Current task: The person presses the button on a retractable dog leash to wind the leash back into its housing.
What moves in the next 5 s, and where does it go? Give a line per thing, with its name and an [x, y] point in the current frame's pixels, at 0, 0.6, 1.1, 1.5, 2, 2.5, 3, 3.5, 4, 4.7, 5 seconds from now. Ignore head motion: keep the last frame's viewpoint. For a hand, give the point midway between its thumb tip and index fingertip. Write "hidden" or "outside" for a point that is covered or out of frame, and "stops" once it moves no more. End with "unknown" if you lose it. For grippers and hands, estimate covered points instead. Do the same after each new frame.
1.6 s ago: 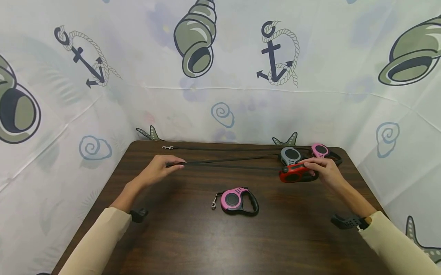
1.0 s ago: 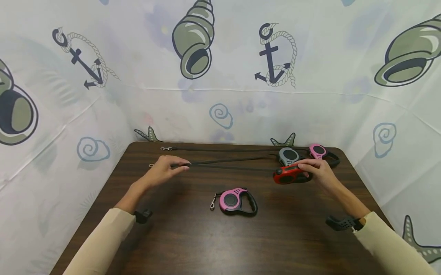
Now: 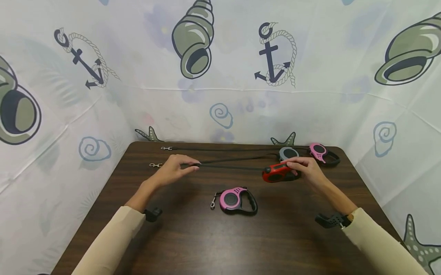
red retractable dog leash: [280, 173] [273, 173] [267, 174] [262, 174] [254, 173] [247, 174] [243, 175] [242, 175] [241, 174] [239, 174] [237, 173]
left hand: [194, 167] [199, 168] [204, 169] [207, 170] [213, 171] [217, 173] [219, 174] [220, 174] [219, 172] stops
right hand: [279, 163] [272, 163] [266, 163] [262, 164] [253, 163] [246, 164] [240, 164] [239, 164] [238, 163] [235, 163] [234, 163]

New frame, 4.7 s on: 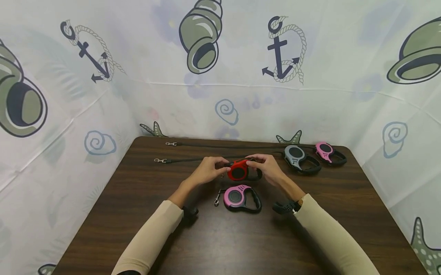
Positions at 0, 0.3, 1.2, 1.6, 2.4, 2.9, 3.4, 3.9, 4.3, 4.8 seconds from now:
left hand: [224, 167] [223, 167] [222, 168] [222, 169] [217, 167] [210, 165] [198, 164] [185, 161] [177, 159] [169, 159]
right hand: [240, 160] [239, 161] [238, 164] [238, 166] [244, 166] [256, 167] [271, 167] [289, 166] [294, 167] [293, 167]

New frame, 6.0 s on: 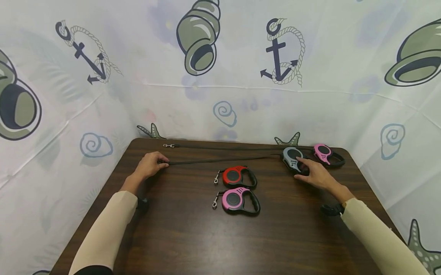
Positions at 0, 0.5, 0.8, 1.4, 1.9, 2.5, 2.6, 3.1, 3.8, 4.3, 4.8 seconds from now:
gray retractable dog leash: [298, 160] [297, 160] [298, 160] [299, 159] [301, 159] [306, 160] [307, 161] [313, 171] [318, 176] stops
left hand: [163, 163] [162, 162] [161, 161] [160, 158] [158, 155] [156, 156] [156, 157] [155, 159] [155, 162] stops
right hand: [289, 167] [289, 166] [290, 165] [294, 163] [296, 161] [302, 160] [303, 161] [309, 163] [317, 165] stops

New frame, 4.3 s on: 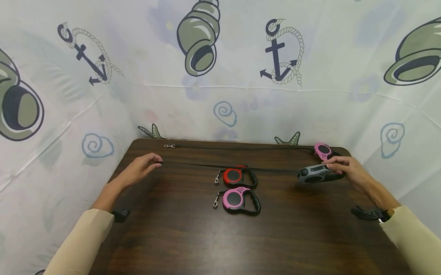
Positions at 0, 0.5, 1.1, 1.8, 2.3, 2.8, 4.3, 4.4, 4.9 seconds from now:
gray retractable dog leash: [320, 174] [320, 173] [317, 173] [309, 173] [305, 172] [302, 173] [284, 173] [283, 173] [278, 174]
left hand: [156, 164] [156, 164] [160, 162] [166, 162] [169, 163] [172, 163] [185, 164] [186, 165] [190, 166]
right hand: [318, 164] [319, 162] [315, 162] [309, 162] [304, 162] [300, 163] [284, 164] [283, 164] [277, 163]

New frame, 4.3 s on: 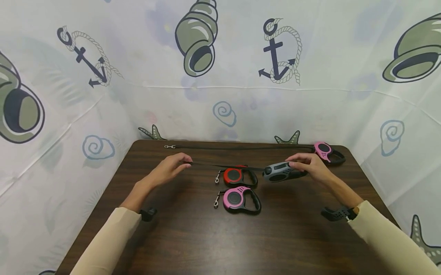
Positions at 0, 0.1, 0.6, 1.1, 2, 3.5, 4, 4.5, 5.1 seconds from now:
gray retractable dog leash: [284, 172] [282, 173] [277, 173] [273, 172] [264, 172] [255, 173] [252, 173] stops
left hand: [185, 165] [186, 165] [189, 167] [193, 168] [199, 169] [213, 173] [219, 174] [224, 174] [225, 171]
right hand: [284, 163] [282, 163] [277, 163] [272, 162] [265, 162] [254, 162] [252, 163] stops

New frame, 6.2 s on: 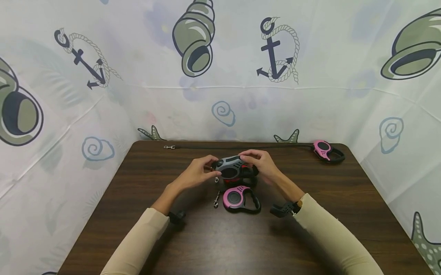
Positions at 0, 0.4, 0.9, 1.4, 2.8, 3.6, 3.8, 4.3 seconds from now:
gray retractable dog leash: [235, 167] [220, 167] [202, 167] [196, 171] [197, 178] stops
left hand: [214, 168] [201, 167] [183, 167] [178, 170] [180, 171] [181, 175] stops
right hand: [235, 156] [221, 158] [204, 159] [198, 164] [200, 167] [197, 175] [197, 177] [198, 178]

